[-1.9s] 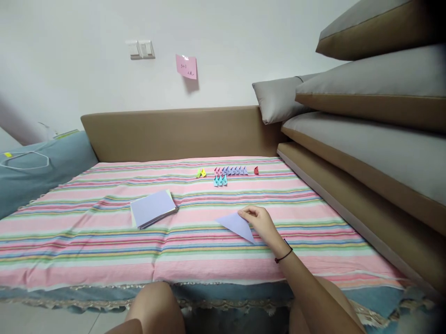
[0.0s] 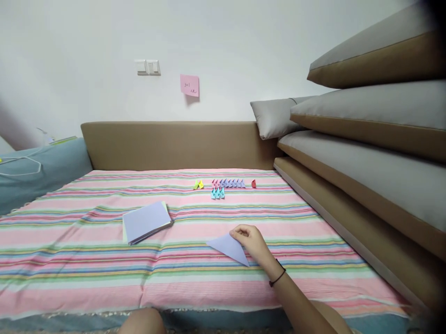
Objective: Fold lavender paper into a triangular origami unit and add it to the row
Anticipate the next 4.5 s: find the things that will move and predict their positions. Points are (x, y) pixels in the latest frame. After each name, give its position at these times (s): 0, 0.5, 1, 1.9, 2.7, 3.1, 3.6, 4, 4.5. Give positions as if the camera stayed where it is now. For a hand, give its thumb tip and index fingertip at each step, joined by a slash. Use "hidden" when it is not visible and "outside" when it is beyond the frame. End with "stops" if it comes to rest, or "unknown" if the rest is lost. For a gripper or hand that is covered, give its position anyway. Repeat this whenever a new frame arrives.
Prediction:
lavender folded origami paper: (229, 248) (229, 248) (219, 221) (240, 217) (230, 225) (228, 224) stops
right hand: (231, 232)/(231, 237) (228, 233)/(229, 238) (223, 210)/(222, 214) (243, 205)/(242, 210) (235, 216)/(233, 219) (235, 213)/(235, 217) (244, 210)/(243, 214) (243, 208)/(254, 221) (252, 213)/(256, 217)

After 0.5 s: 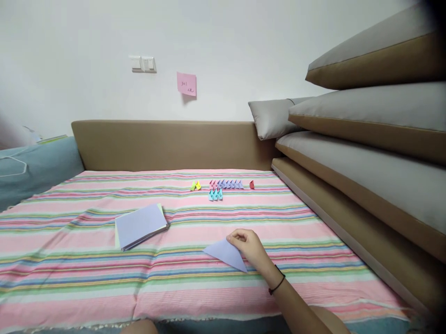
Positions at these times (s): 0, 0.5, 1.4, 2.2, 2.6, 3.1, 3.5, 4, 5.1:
lavender folded origami paper: (227, 253) (218, 225) (238, 220) (228, 228) (226, 228) (227, 226) (225, 224) (226, 225) (230, 221)
right hand: (227, 237)/(228, 243) (221, 213)/(220, 218) (241, 208)/(241, 213) (233, 219)/(232, 222) (234, 216)/(234, 220) (243, 213)/(242, 218) (241, 211)/(254, 224) (250, 216)/(255, 221) (233, 216)/(232, 217)

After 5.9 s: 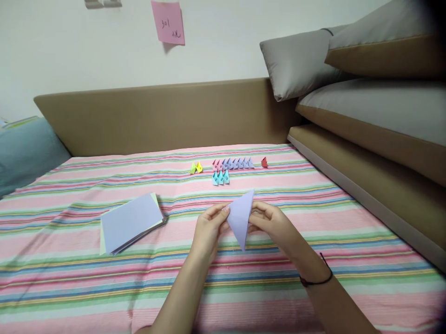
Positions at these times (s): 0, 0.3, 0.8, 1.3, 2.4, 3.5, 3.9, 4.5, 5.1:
lavender folded origami paper: (240, 217) (249, 216) (248, 211) (241, 226) (239, 221) (233, 220) (233, 220) (243, 224) (244, 230)
left hand: (234, 208)/(233, 205) (234, 207)/(231, 202) (251, 221)/(241, 197) (235, 216)/(242, 202) (238, 210)/(238, 213) (231, 208)/(227, 213) (231, 207)/(226, 213) (239, 225)/(235, 221) (243, 220)/(239, 226)
right hand: (243, 214)/(239, 209) (247, 215)/(244, 208) (253, 215)/(252, 218) (249, 214)/(242, 206) (245, 217)/(247, 216) (239, 227)/(241, 228) (240, 227)/(241, 230) (250, 217)/(250, 215) (252, 224)/(251, 223)

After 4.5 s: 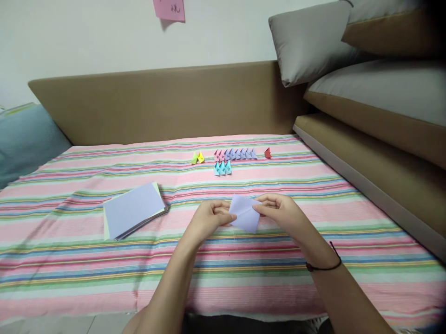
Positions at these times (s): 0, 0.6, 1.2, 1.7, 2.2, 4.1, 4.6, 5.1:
lavender folded origami paper: (245, 213) (245, 219) (242, 220) (240, 209) (248, 233) (235, 192) (235, 191) (240, 197)
left hand: (240, 214)/(236, 211) (245, 209)/(240, 215) (240, 199)/(241, 205) (244, 205)/(236, 208) (253, 217)/(248, 220) (240, 208)/(236, 195) (241, 209)/(236, 195) (242, 203)/(236, 203)

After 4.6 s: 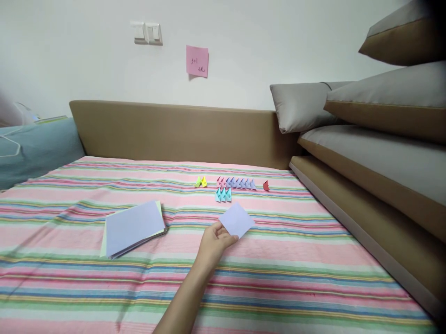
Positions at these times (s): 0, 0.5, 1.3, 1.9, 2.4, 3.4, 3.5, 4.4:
lavender folded origami paper: (237, 220) (241, 226) (252, 250) (261, 241) (254, 248) (243, 239) (243, 239) (247, 236)
left hand: (241, 238)/(237, 224) (243, 233)/(237, 232) (249, 237)/(245, 241) (258, 256)/(247, 248) (251, 238)/(248, 241) (242, 235)/(242, 222) (243, 236)/(242, 222) (251, 248)/(249, 223)

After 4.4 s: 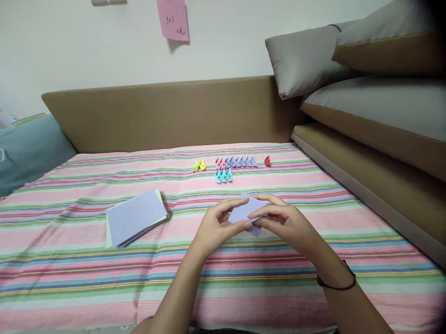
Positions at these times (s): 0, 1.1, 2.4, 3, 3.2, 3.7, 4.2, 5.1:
lavender folded origami paper: (247, 213) (255, 221) (257, 228) (252, 222) (252, 222) (253, 222) (251, 222) (247, 226)
left hand: (252, 226)/(249, 201) (248, 207)/(248, 212) (252, 212)/(250, 220) (243, 206)/(243, 212) (242, 206)/(242, 212) (244, 207)/(243, 213) (242, 207)/(241, 212) (242, 211)/(241, 215)
right hand: (253, 219)/(248, 220) (252, 207)/(261, 189) (251, 213)/(255, 197) (248, 218)/(251, 203) (248, 218)/(252, 202) (253, 211)/(255, 199) (261, 204)/(264, 194) (265, 215)/(267, 215)

